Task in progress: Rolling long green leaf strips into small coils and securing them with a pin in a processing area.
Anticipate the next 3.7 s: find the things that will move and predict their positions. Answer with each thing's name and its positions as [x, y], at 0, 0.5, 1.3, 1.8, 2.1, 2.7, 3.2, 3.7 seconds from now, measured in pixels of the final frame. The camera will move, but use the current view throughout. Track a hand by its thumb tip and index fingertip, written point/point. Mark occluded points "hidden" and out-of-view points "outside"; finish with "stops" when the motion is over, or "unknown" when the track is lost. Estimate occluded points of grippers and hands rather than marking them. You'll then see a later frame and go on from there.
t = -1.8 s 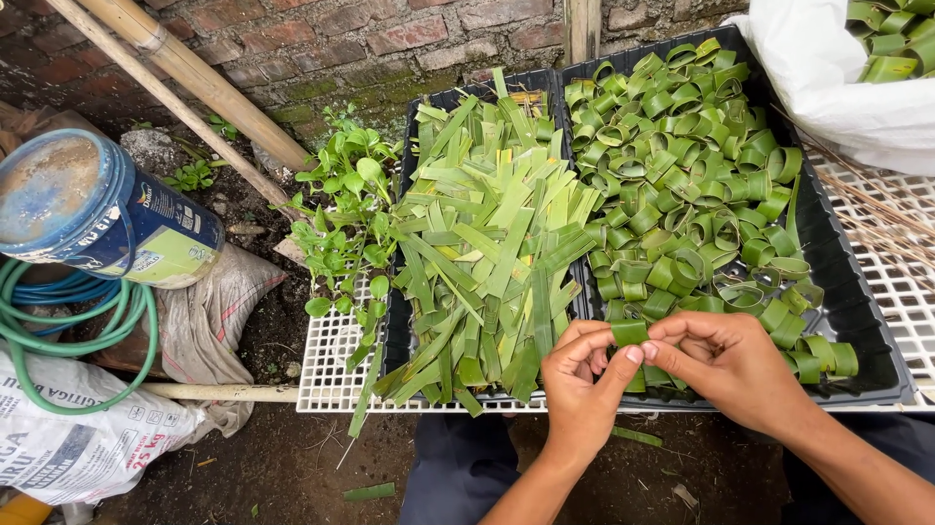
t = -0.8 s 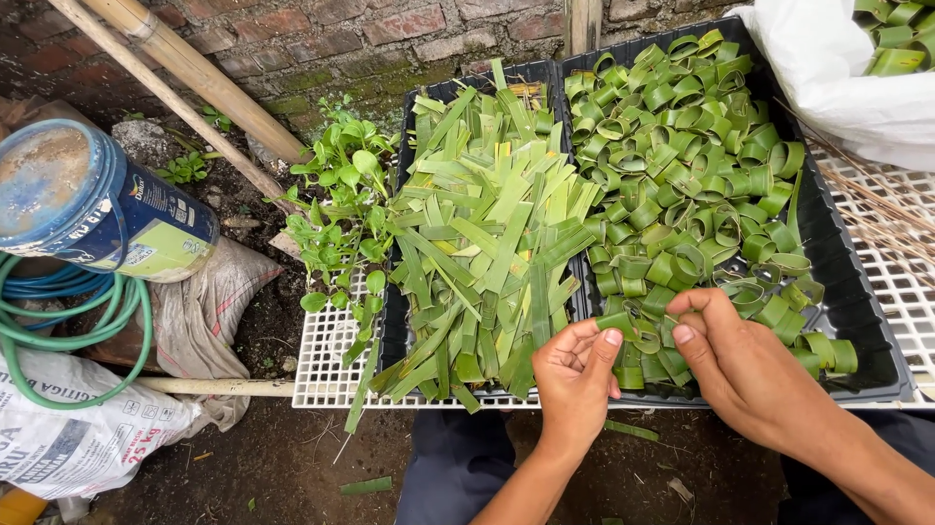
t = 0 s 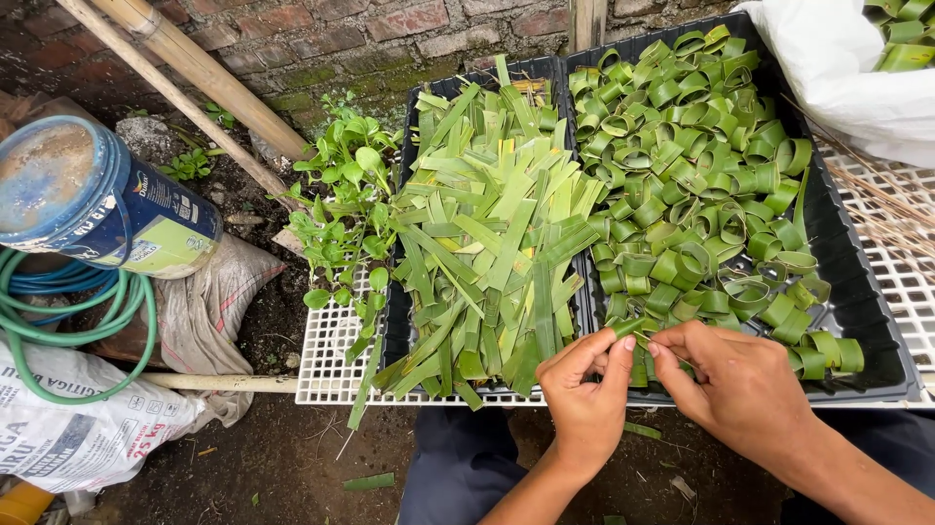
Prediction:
green leaf strip: [630, 328] [630, 331] [633, 330] [641, 326] [642, 330] [648, 352] [638, 337] [642, 333]
left hand: [630, 339]/[631, 336] [629, 341]/[638, 355] [630, 344]/[625, 322] [637, 343]/[635, 326] [636, 346]/[635, 334] [642, 357]/[640, 370] [628, 339]/[632, 352] [641, 350]/[635, 363]
right hand: [660, 351]/[669, 352] [656, 350]/[661, 348] [653, 341]/[655, 344] [649, 345]/[658, 347] [651, 348]/[655, 356] [656, 365]/[671, 378] [657, 353]/[659, 350] [657, 347]/[655, 351]

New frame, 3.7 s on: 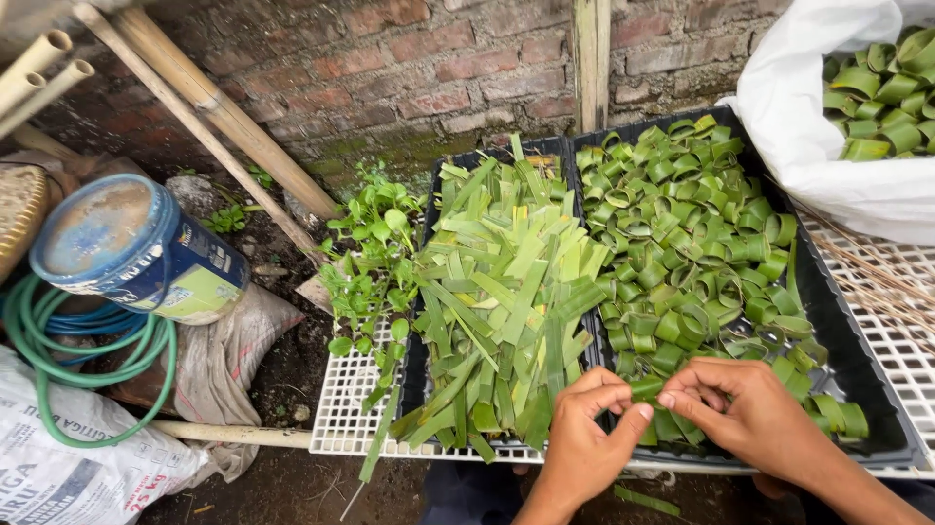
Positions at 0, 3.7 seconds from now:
left hand: [646, 405]/[641, 418] [446, 320]/[438, 306]

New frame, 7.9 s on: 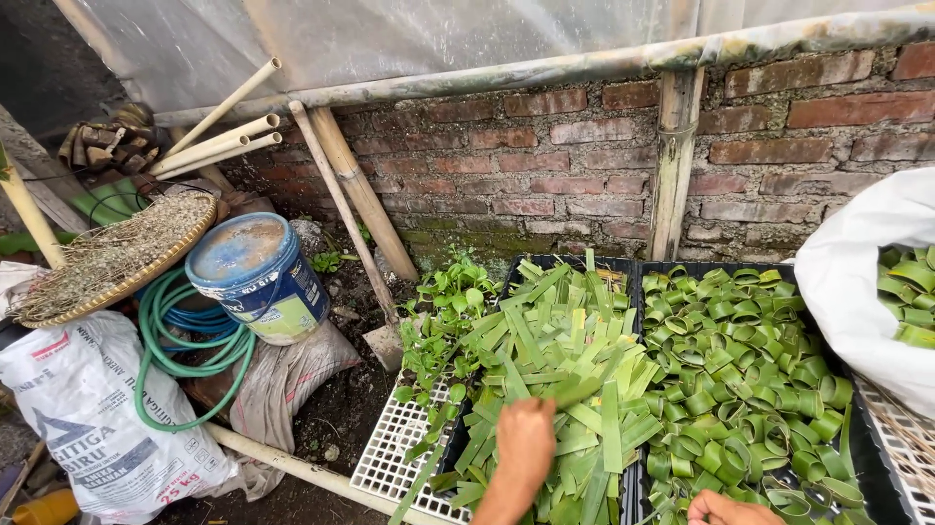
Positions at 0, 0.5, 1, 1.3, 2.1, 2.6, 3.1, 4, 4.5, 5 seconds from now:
green leaf strip: hidden hidden hidden hidden [659, 461] [658, 458] [679, 488] [679, 471] [667, 462] [663, 458]
left hand: [545, 404]/[548, 405] [595, 422]/[574, 413] [573, 402]/[568, 393] [567, 404]/[567, 396] [652, 472]/[652, 437] [650, 453]/[655, 446] [655, 469]/[679, 465] [678, 479]/[676, 481] [673, 476]/[673, 475] [668, 468]/[667, 465]

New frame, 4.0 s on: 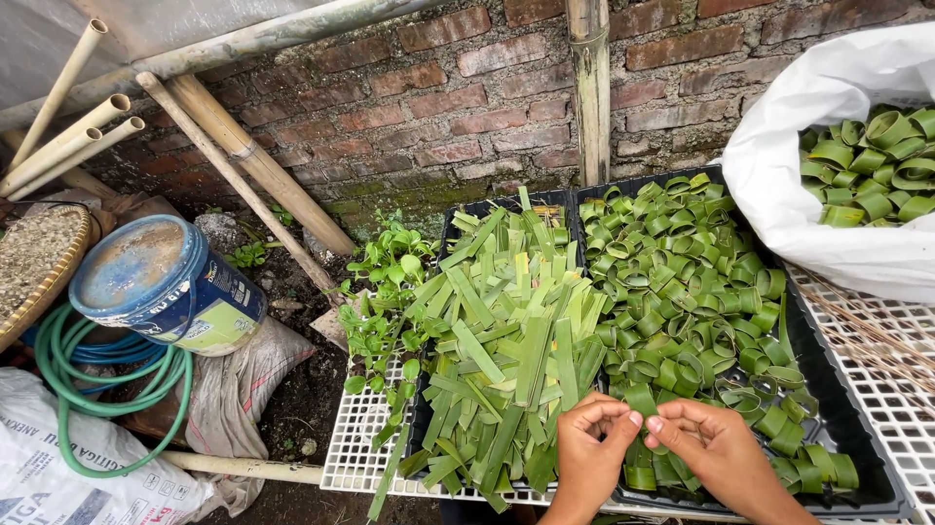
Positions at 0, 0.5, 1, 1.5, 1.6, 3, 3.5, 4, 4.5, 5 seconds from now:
green leaf strip: [640, 403] [628, 397] [623, 393] [631, 393] [634, 396] [645, 408] [648, 407] [644, 396] [655, 417] [657, 428]
thin wooden pin stick: hidden hidden [650, 400] [650, 406] [651, 410] hidden hidden hidden hidden [660, 417]
left hand: [640, 413]/[638, 415] [635, 409]/[635, 408] [629, 403]/[628, 399] [639, 400]/[646, 404] [640, 402]/[650, 408] [640, 424]/[642, 444] [644, 413]/[655, 435] [639, 404]/[646, 405] [647, 421]/[650, 423] [653, 427]/[656, 430]
right hand: [651, 425]/[642, 429] [676, 408]/[659, 394] [678, 411]/[660, 399] [662, 422]/[659, 418] [662, 422]/[660, 422] [662, 421]/[658, 432] [657, 422]/[655, 424] [661, 421]/[653, 401] [662, 428]/[660, 440] [663, 437]/[657, 447]

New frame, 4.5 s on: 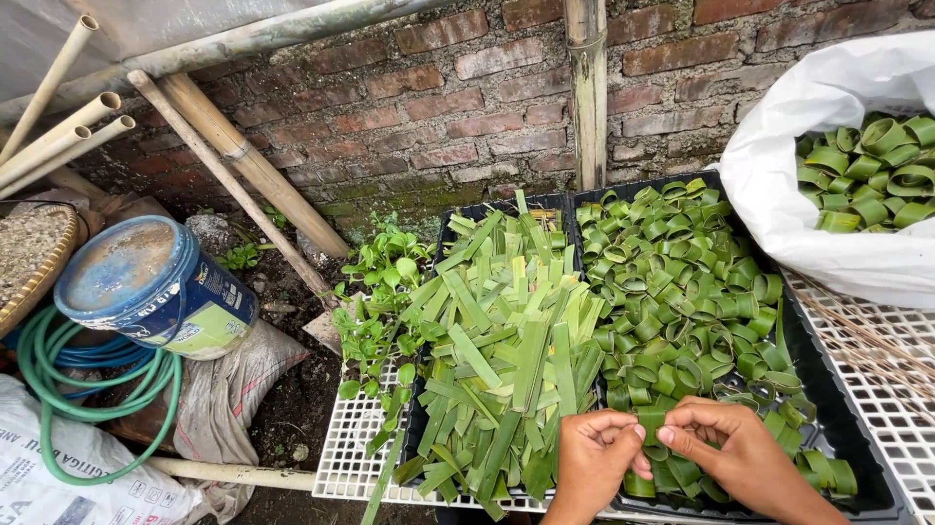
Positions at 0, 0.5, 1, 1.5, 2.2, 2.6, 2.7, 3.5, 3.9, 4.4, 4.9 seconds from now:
pale green leaf strip: [475, 357] [475, 357] [475, 357] [475, 357] [475, 357] [469, 356] [464, 348] [605, 405] [652, 436] [512, 366] [566, 398]
left hand: [643, 427]/[647, 429] [650, 433]/[653, 435] [640, 421]/[649, 422] [646, 427]/[643, 431] [626, 404]/[613, 371] [469, 360]/[453, 350] [460, 358]/[450, 342] [605, 410]/[601, 398] [656, 447]/[652, 445] [509, 365]/[512, 361] [559, 381]/[559, 380]
right hand: [659, 434]/[656, 446] [660, 443]/[654, 452] [669, 429]/[663, 429] [665, 432]/[661, 432] [681, 410]/[663, 406] [680, 412]/[669, 426] [669, 416]/[664, 427] [639, 450]/[627, 408] [666, 408]/[654, 409] [721, 371]/[719, 383] [623, 435]/[611, 387]

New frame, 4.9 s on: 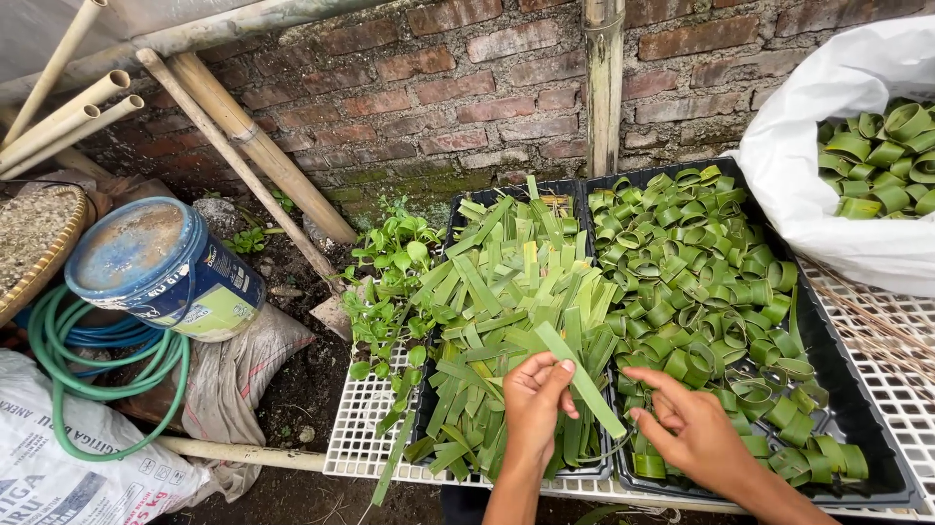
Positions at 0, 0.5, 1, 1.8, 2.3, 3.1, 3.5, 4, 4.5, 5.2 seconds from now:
pale green leaf strip: [580, 379] [629, 393] [651, 416] [657, 403] [651, 389] [667, 400] [645, 388] [642, 385] [640, 397] [653, 388]
left hand: [572, 364]/[571, 362] [625, 391]/[632, 379] [630, 402]/[652, 395] [650, 410]/[652, 410] [657, 401]/[650, 398] [665, 417]/[667, 408] [652, 398]/[654, 398] [646, 395]/[642, 391] [645, 407]/[651, 394] [661, 404]/[662, 396]
right hand: [635, 417]/[623, 370] [646, 420]/[651, 439] [653, 424]/[678, 446] [661, 408]/[659, 426] [659, 413]/[649, 409] [687, 405]/[676, 412] [702, 404]/[674, 390] [688, 418]/[663, 408] [683, 410]/[664, 388] [672, 422]/[668, 413]

